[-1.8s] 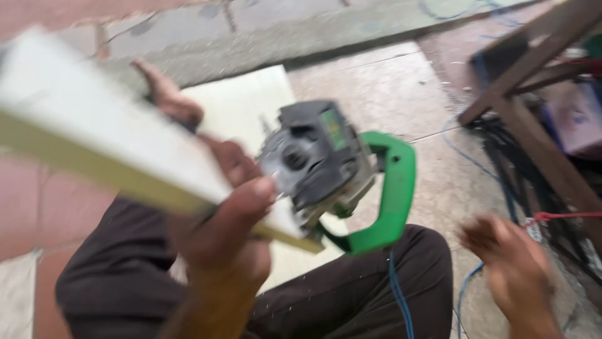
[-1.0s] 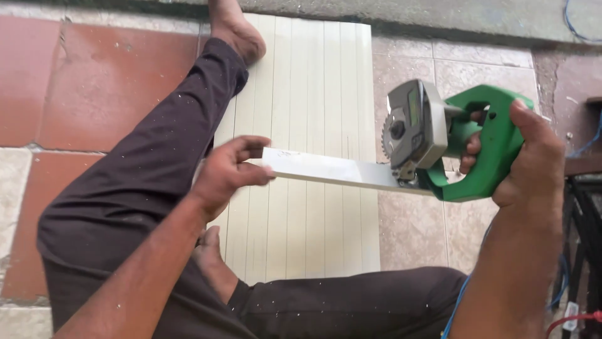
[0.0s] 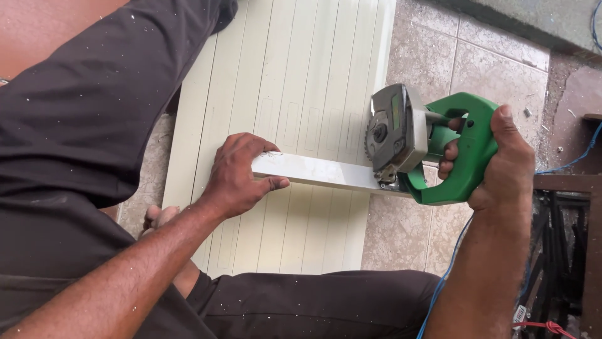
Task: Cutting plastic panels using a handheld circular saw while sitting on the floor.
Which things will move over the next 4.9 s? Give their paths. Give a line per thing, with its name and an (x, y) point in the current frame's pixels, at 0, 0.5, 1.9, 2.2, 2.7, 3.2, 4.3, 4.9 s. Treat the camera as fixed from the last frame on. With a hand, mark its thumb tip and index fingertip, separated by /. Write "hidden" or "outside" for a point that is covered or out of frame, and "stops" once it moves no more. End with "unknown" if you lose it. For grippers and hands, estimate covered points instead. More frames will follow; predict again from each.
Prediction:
green circular saw with white guide bar: (410, 135) (408, 134) (404, 131) (405, 129) (408, 127) (412, 125) (401, 143) (398, 147)
left hand: (290, 186)/(274, 154) (288, 186)/(272, 154) (287, 186)/(271, 156) (289, 183)/(273, 153) (291, 179)/(275, 148) (293, 176)/(278, 143) (285, 196)/(270, 164) (283, 200)/(267, 168)
right hand: (513, 105)/(459, 123) (508, 106)/(458, 121) (504, 105)/(455, 125) (504, 103)/(456, 119) (511, 105)/(463, 121) (520, 109)/(463, 124) (497, 124)/(449, 136) (492, 128)/(446, 142)

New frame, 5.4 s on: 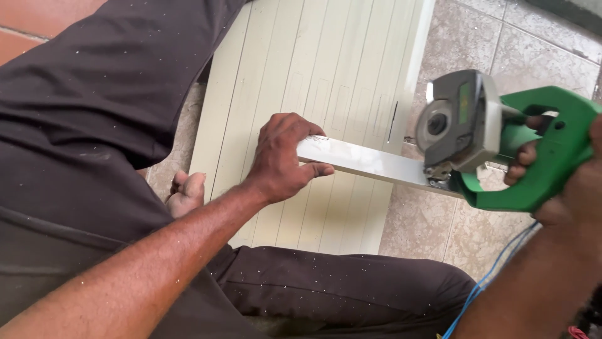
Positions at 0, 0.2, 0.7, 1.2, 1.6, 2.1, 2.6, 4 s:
green circular saw with white guide bar: (478, 124) (462, 121) (454, 117) (447, 115) (452, 112) (453, 113) (450, 112) (447, 117)
left hand: (335, 173)/(320, 139) (330, 171)/(314, 137) (327, 168)/(311, 134) (325, 162)/(311, 128) stops
right hand: (600, 128)/(540, 137) (592, 109)/(522, 125) (573, 100)/(511, 109) (552, 91)/(500, 103) (565, 86)/(505, 103) (564, 88)/(506, 103) (561, 91)/(509, 109) (558, 100)/(504, 114)

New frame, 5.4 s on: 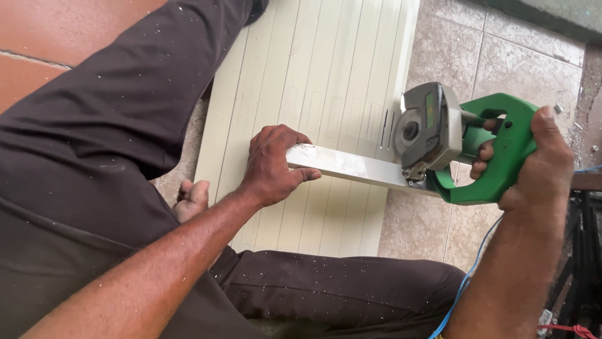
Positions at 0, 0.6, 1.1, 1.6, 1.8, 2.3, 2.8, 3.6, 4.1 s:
green circular saw with white guide bar: (442, 129) (426, 115) (425, 113) (425, 112) (431, 111) (437, 108) (432, 111) (425, 127) (425, 125)
left hand: (321, 176)/(307, 145) (309, 164)/(295, 135) (307, 163)/(293, 133) (308, 161)/(293, 131) (312, 158)/(298, 128) (317, 153)/(303, 122) (315, 157)/(300, 125) (308, 172)/(293, 144) (308, 171)/(294, 142)
right hand: (555, 111)/(504, 116) (529, 87)/(475, 106) (528, 89)/(475, 109) (530, 89)/(480, 110) (537, 92)/(483, 107) (545, 92)/(488, 105) (536, 97)/(486, 111) (527, 107)/(479, 123) (528, 105)/(478, 119)

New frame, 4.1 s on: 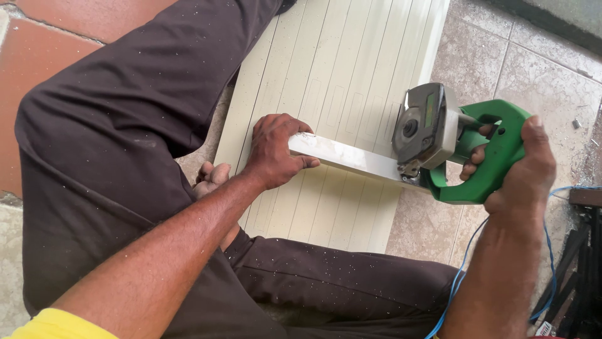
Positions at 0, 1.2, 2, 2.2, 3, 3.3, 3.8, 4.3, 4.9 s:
green circular saw with white guide bar: (440, 129) (438, 117) (446, 109) (445, 108) (441, 112) (439, 116) (435, 123) (436, 122) (434, 113)
left hand: (320, 165)/(308, 134) (317, 154)/(306, 125) (325, 144)/(314, 115) (324, 144)/(314, 114) (321, 148)/(309, 119) (318, 152)/(308, 123) (316, 158)/(305, 129) (317, 155)/(307, 128) (315, 148)/(303, 120)
right hand: (542, 119)/(492, 128) (542, 100)/(493, 117) (556, 98)/(500, 111) (557, 97)/(501, 116) (551, 103)/(495, 121) (545, 108)/(491, 121) (539, 115)/(484, 127) (538, 117)/(484, 126) (540, 94)/(488, 106)

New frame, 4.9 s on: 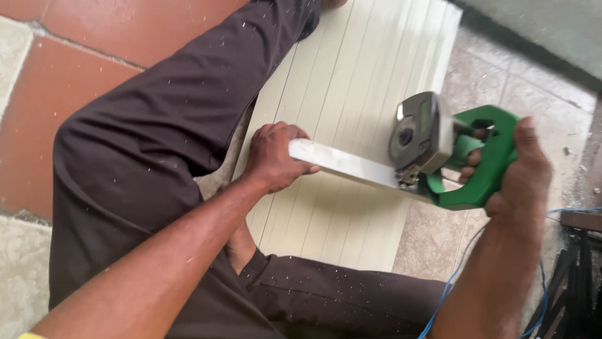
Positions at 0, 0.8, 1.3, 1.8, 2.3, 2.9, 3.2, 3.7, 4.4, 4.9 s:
green circular saw with white guide bar: (434, 137) (429, 130) (431, 130) (438, 125) (440, 119) (441, 118) (436, 122) (425, 131) (422, 136) (427, 132)
left hand: (315, 170)/(304, 142) (311, 167)/(299, 138) (311, 166)/(302, 138) (317, 160)/(306, 131) (320, 156)/(308, 127) (319, 154)/(308, 126) (315, 158)/(305, 130) (309, 167)/(297, 140) stops
right hand: (538, 119)/(488, 130) (534, 119)/(478, 131) (536, 122)/(485, 135) (546, 117)/(492, 133) (552, 112)/(498, 131) (550, 110)/(496, 129) (545, 115)/(494, 131) (527, 126)/(478, 134) (520, 135)/(470, 141) (537, 114)/(478, 128)

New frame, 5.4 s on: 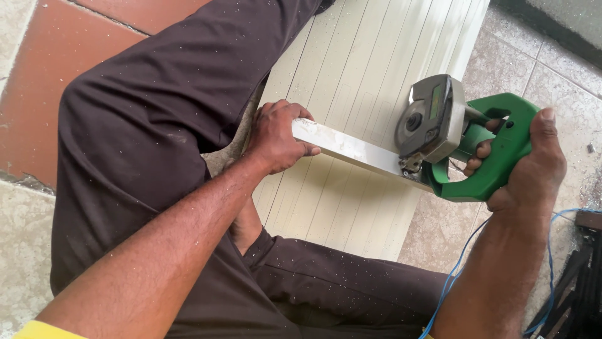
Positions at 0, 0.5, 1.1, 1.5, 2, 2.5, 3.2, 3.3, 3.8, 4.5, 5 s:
green circular saw with white guide bar: (445, 121) (447, 117) (454, 112) (454, 110) (452, 111) (442, 120) (433, 125) (433, 124) (436, 123) (432, 119) (431, 117)
left hand: (318, 152)/(308, 122) (318, 149)/(309, 118) (325, 139)/(315, 110) (326, 137)/(317, 106) (325, 138)/(316, 108) (319, 146)/(309, 117) (313, 151)/(304, 123) (313, 151)/(303, 122) (313, 153)/(302, 120) stops
right hand: (558, 113)/(497, 126) (558, 114)/(502, 124) (569, 113)/(509, 126) (569, 110)/(508, 124) (564, 112)/(508, 126) (550, 119)/(497, 129) (533, 129)/(480, 137) (533, 129)/(479, 137) (549, 116)/(489, 129) (542, 116)/(484, 131) (538, 115)/(485, 129)

